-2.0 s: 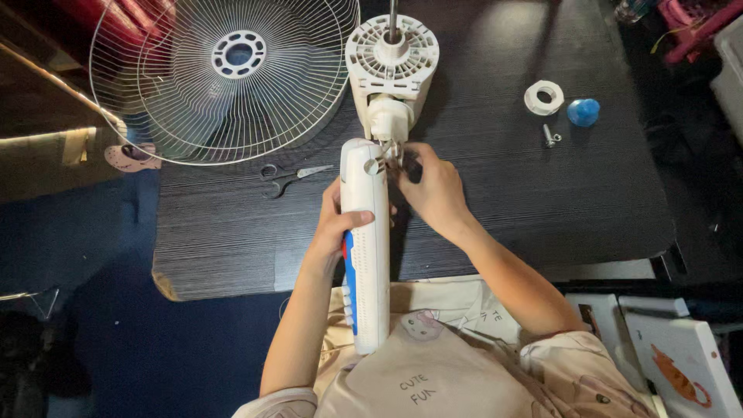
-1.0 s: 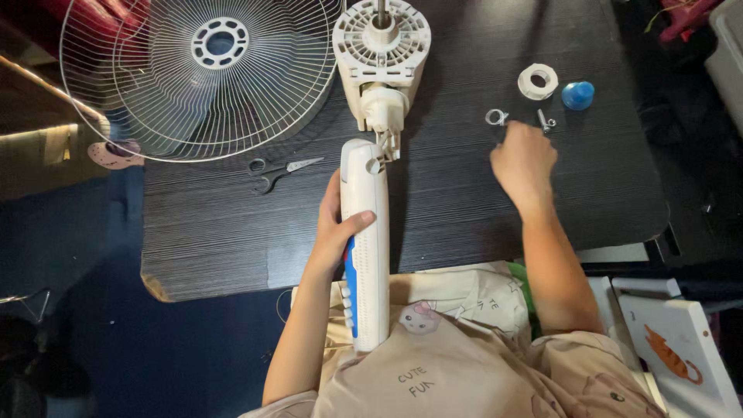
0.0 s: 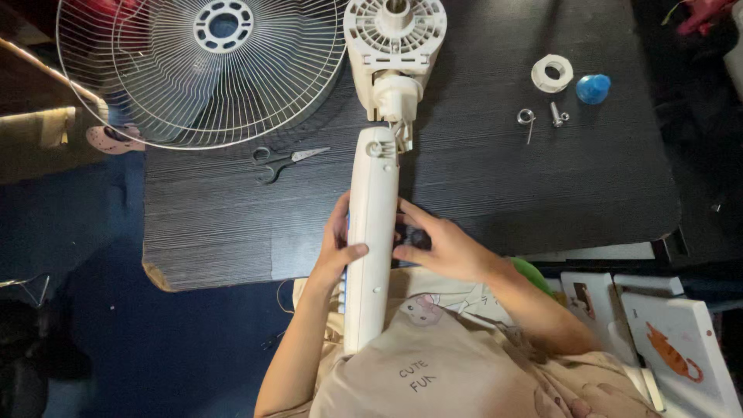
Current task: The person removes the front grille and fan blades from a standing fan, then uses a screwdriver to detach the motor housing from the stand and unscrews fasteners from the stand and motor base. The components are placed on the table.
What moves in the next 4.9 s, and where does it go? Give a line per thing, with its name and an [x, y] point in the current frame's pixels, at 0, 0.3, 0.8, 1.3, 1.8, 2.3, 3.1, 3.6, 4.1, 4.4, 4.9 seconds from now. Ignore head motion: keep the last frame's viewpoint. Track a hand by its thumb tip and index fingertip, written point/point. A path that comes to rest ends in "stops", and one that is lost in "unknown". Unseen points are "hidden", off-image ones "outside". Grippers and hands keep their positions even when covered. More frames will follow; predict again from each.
white fan stand column: [371, 238] [388, 247] [445, 227] [416, 242] [424, 240] [420, 239] [413, 237] [416, 228] [407, 240] stops
black-handled screwdriver: [417, 238] [434, 226] [484, 210] [514, 237] [506, 201] [485, 192] [468, 173] [466, 176] [473, 181] [459, 182] [447, 184]
left hand: [367, 248]/[363, 192] [394, 258]/[394, 208] [448, 227]/[433, 192] [405, 235]/[413, 208] [412, 240]/[421, 215] [410, 234]/[416, 211] [403, 234]/[405, 210] [425, 211]/[403, 166] [459, 192]/[461, 166] [447, 190]/[442, 167] [445, 195]/[437, 163]
right hand: [394, 254]/[392, 199] [406, 239]/[408, 190] [446, 212]/[478, 152] [496, 215]/[494, 212] [597, 228]/[558, 222] [489, 190]/[486, 198] [477, 193]/[489, 159] [476, 213]/[483, 194] [487, 201]/[489, 195] [464, 203]/[471, 198] [463, 207]/[470, 200]

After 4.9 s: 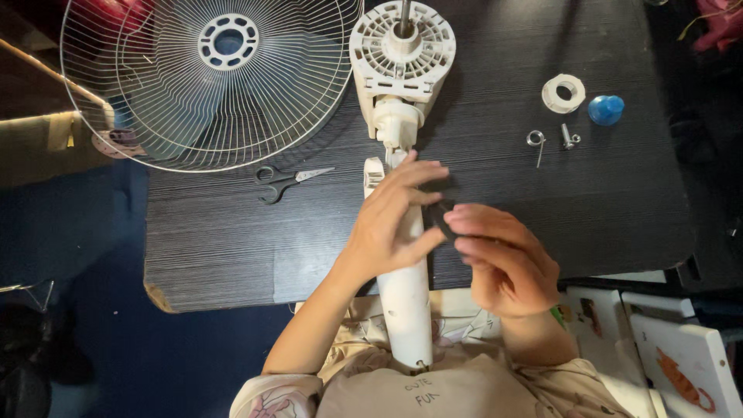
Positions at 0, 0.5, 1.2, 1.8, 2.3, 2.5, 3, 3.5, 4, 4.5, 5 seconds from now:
white fan stand column: [402, 274] [403, 274] [405, 274] [405, 275] [406, 273] [408, 271] [403, 261] [408, 264] [404, 266] [417, 268] [421, 271]
black-handled screwdriver: [446, 221] [454, 218] [462, 216] [461, 220] [446, 225] [464, 213] [493, 240] [439, 234] [428, 230] [419, 221] [425, 236]
left hand: [445, 227]/[437, 195] [446, 225]/[446, 194] [454, 226]/[446, 199] [456, 223]/[449, 197] [440, 220]/[435, 196] [440, 216]/[440, 171] [417, 211]/[391, 154] [431, 215]/[402, 158] [428, 212]/[396, 164] [443, 207]/[420, 159] [444, 219]/[416, 150]
right hand: [462, 244]/[469, 240] [462, 245]/[465, 235] [478, 239]/[476, 230] [486, 250]/[482, 231] [441, 255]/[454, 236] [487, 228]/[493, 209] [534, 270]/[559, 256] [456, 263]/[482, 247] [414, 252]/[454, 236] [428, 287]/[445, 277] [422, 262]/[442, 239]

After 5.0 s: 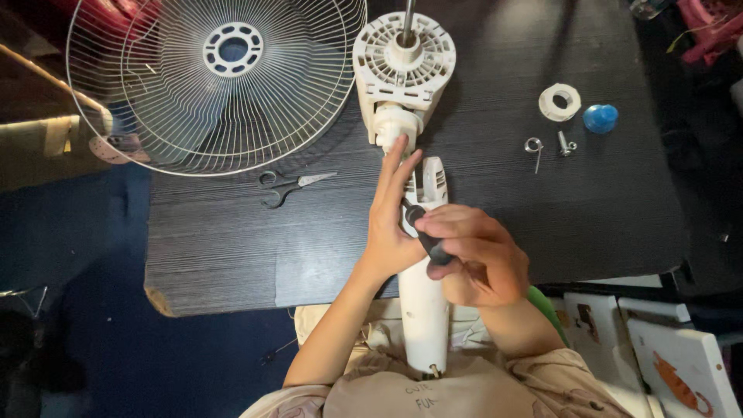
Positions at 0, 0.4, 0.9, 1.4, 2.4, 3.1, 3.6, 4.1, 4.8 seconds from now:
white fan stand column: [421, 272] [420, 290] [419, 288] [421, 277] [424, 275] [423, 284] [420, 279] stops
black-handled screwdriver: [427, 236] [426, 243] [416, 244] [427, 238] [436, 244] [429, 257] [431, 243] [438, 242] [445, 235]
left hand: [444, 221]/[417, 154] [430, 233]/[426, 202] [426, 231]/[419, 218] [422, 238]/[411, 217] [422, 246]/[423, 205] [416, 259]/[428, 233] [432, 245]/[424, 213] [426, 245]/[431, 208] [429, 241]/[434, 205]
right hand: [424, 261]/[443, 238] [416, 274]/[438, 260] [421, 284]/[435, 269] [436, 266]/[437, 266] [453, 273]/[459, 261] [430, 306]/[447, 289] [425, 286]/[450, 262] [449, 265]/[456, 255] [454, 265]/[464, 247]

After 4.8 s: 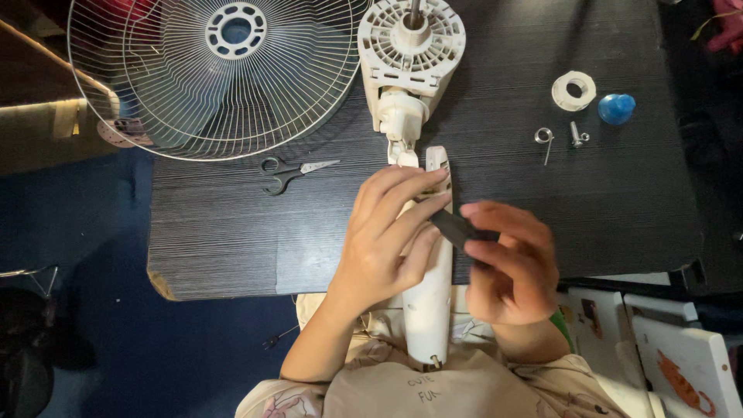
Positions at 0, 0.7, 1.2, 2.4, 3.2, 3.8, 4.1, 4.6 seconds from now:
white fan stand column: [431, 269] [426, 274] [424, 257] [405, 245] [398, 271] [403, 257] [422, 242] [421, 252]
black-handled screwdriver: [454, 229] [439, 241] [566, 213] [489, 181] stops
left hand: [436, 234]/[442, 196] [427, 234]/[437, 201] [414, 223]/[373, 170] [427, 262]/[389, 200] [430, 282]/[415, 200] [422, 281]/[411, 197] [416, 246]/[411, 193] [407, 251]/[415, 212]
right hand: [462, 260]/[473, 241] [443, 279]/[452, 262] [620, 231]/[649, 219] [481, 144]/[415, 147] [474, 161]/[446, 157] [483, 163]/[461, 155] [552, 115]/[543, 102] [556, 120]/[551, 111]

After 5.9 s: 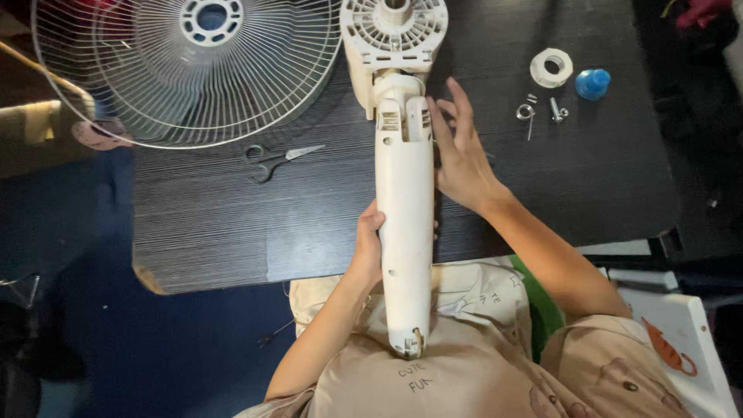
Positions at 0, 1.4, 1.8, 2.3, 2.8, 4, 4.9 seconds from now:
white fan stand column: [405, 226] [393, 192] [398, 195] [403, 194] [401, 200] [398, 197] [398, 191]
black-handled screwdriver: hidden [488, 267] [467, 261] [461, 252] [460, 244] stops
left hand: [386, 211]/[413, 193] [382, 193]/[386, 169] [390, 192]/[387, 171] [396, 194]/[387, 171] [397, 193]/[391, 173] [386, 186]/[383, 163] [386, 187]/[386, 166]
right hand: [418, 155]/[424, 100] [496, 278]/[515, 261] [464, 263]/[484, 258] [447, 245]/[475, 258] [432, 274]/[483, 244] [441, 272]/[467, 250] [464, 281]/[476, 271]

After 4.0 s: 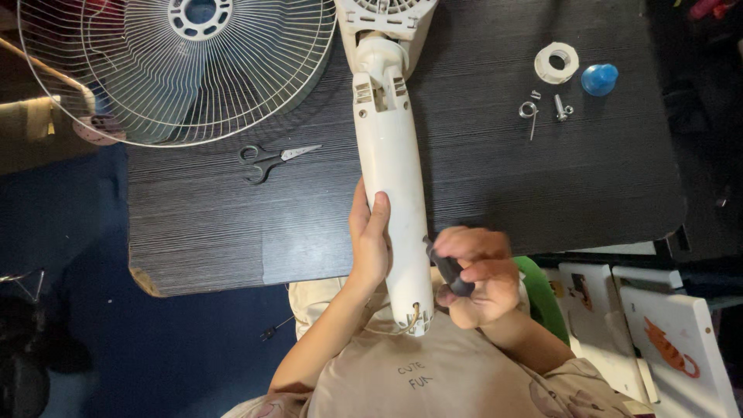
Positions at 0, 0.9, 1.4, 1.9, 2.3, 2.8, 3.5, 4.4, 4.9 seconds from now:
black-handled screwdriver: [449, 269] [458, 266] [459, 265] [460, 273] [464, 275] [463, 271] [456, 292] [429, 278] [440, 288]
right hand: [437, 285]/[464, 267] [460, 296]/[473, 286] [464, 289]/[476, 288] [464, 313]/[479, 307] [463, 304]/[487, 303] [469, 305]/[491, 296] [474, 312]/[503, 313] [449, 299]/[452, 307] [438, 316]/[460, 291]

